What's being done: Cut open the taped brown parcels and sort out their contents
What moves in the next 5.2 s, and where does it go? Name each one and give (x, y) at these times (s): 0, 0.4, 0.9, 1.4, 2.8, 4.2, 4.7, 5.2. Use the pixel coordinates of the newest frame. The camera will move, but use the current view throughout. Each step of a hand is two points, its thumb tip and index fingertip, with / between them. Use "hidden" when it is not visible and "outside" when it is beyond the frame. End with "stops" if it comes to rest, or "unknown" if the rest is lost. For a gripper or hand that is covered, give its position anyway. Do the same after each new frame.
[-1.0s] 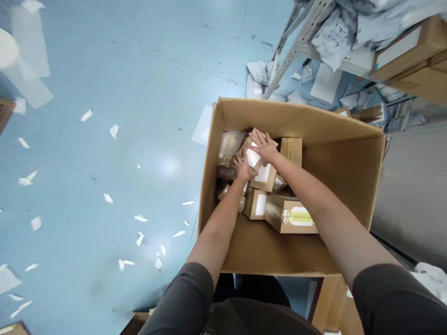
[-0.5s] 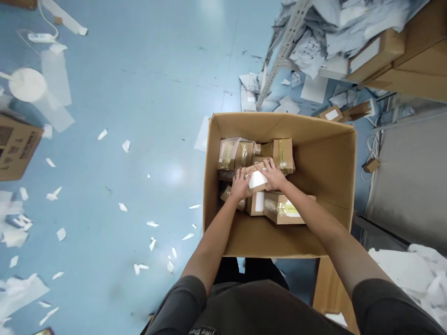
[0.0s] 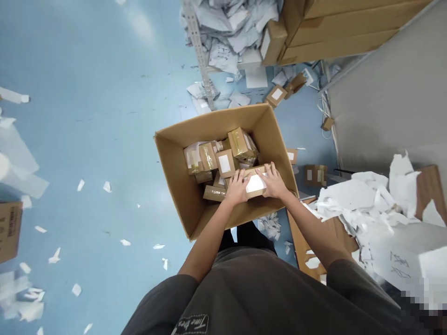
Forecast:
brown parcel with white label: (256, 181) (268, 191) stops
small brown parcel with yellowish tape: (240, 143) (240, 143) (240, 143) (238, 142) (276, 185) (339, 285) (340, 261) (349, 284)
left hand: (246, 199)/(250, 174) (260, 206)/(262, 185) (248, 179)/(240, 163) (239, 158)/(233, 142) (255, 211)/(269, 196) (314, 284)/(333, 284) (320, 262)/(334, 258) (363, 276)/(359, 265)
right hand: (264, 195)/(255, 169) (272, 203)/(268, 179) (251, 170)/(248, 149) (244, 158)/(237, 142) (264, 215)/(275, 193) (313, 287)/(334, 284) (320, 267)/(337, 259) (362, 287)/(361, 279)

